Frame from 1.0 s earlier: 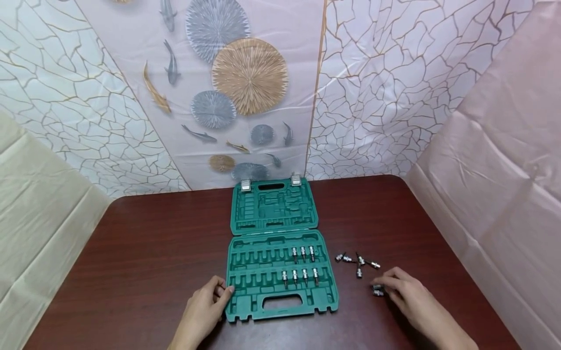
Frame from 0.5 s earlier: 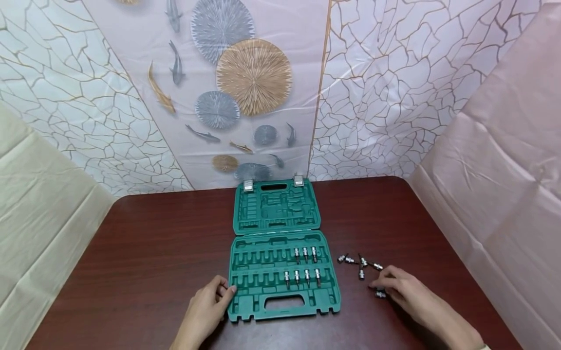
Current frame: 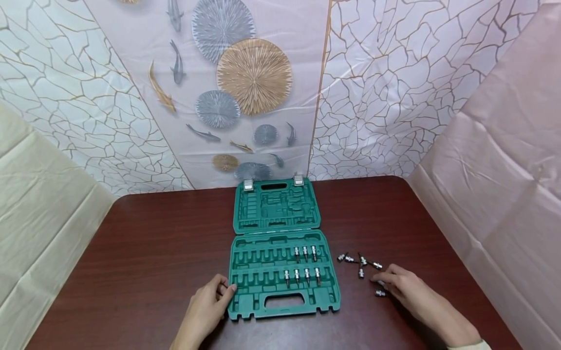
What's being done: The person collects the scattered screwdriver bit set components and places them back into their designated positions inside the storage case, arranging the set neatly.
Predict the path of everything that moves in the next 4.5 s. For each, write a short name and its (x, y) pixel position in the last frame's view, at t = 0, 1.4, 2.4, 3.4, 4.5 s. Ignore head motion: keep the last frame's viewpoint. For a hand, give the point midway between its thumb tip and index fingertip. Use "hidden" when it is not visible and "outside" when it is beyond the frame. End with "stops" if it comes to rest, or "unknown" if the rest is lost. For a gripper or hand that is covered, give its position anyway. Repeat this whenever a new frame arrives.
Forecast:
silver socket screwdriver bit: (382, 284) (382, 279) (332, 262) (298, 254) (289, 254)
right hand: (383, 280) (384, 280) (337, 264) (302, 254) (292, 254)

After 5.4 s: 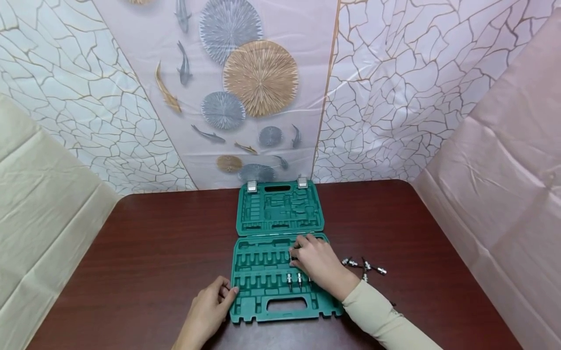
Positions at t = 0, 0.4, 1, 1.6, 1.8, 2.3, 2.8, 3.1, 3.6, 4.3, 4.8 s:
silver socket screwdriver bit: (384, 300) (384, 300) (384, 300) (384, 300) (385, 301) (382, 304) (380, 310) (379, 309) (373, 305) (334, 276) (310, 262)
right hand: (295, 258) (305, 258) (363, 270) (385, 301) (386, 301) (383, 303) (379, 309) (380, 309) (376, 307) (336, 276) (313, 264)

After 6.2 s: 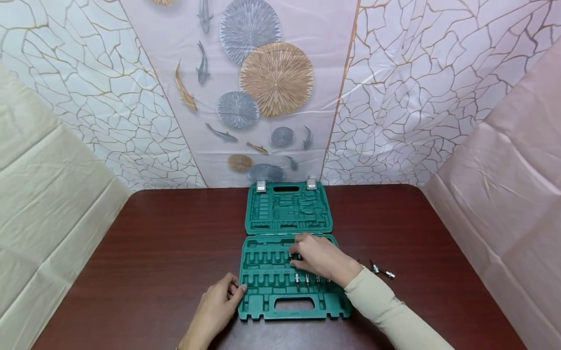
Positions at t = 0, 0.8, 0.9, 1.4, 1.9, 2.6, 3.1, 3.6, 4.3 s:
silver socket screwdriver bit: (373, 280) (373, 280) (373, 280) (373, 282) (373, 284) (368, 285) (368, 301) (371, 303) (366, 297)
right hand: (296, 261) (314, 251) (328, 248) (371, 274) (374, 286) (368, 286) (369, 299) stops

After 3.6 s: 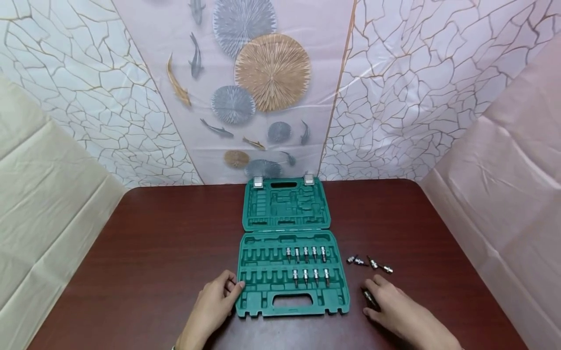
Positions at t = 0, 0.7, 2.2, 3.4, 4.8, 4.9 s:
silver socket screwdriver bit: (370, 298) (365, 293) (288, 250) (279, 253) stops
right hand: (367, 298) (371, 297) (290, 250) (286, 255) (292, 246) (300, 245)

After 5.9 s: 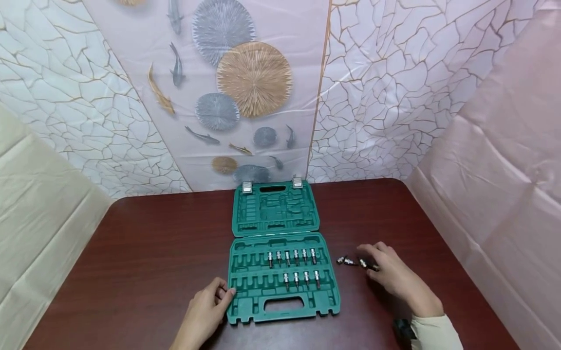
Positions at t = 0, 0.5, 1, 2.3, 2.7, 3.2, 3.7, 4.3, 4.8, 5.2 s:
silver socket screwdriver bit: (375, 267) (375, 269) (380, 276) (368, 281) (351, 275) (326, 273) (290, 277) (278, 280) stops
right hand: (365, 260) (373, 267) (383, 274) (370, 283) (354, 280) (328, 272) (295, 273) (281, 278) (276, 279) (276, 279)

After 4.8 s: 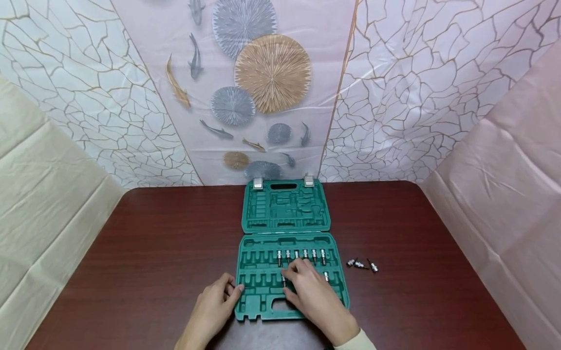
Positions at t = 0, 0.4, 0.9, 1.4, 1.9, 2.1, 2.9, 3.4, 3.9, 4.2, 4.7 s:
silver socket screwdriver bit: (360, 264) (360, 264) (360, 264) (360, 264) (360, 264) (360, 266) (357, 278) (359, 281) (351, 263) (329, 260) (290, 264)
right hand: (287, 279) (287, 279) (285, 283) (335, 262) (364, 263) (363, 266) (357, 281) (363, 283) (354, 261) (331, 256) (293, 262)

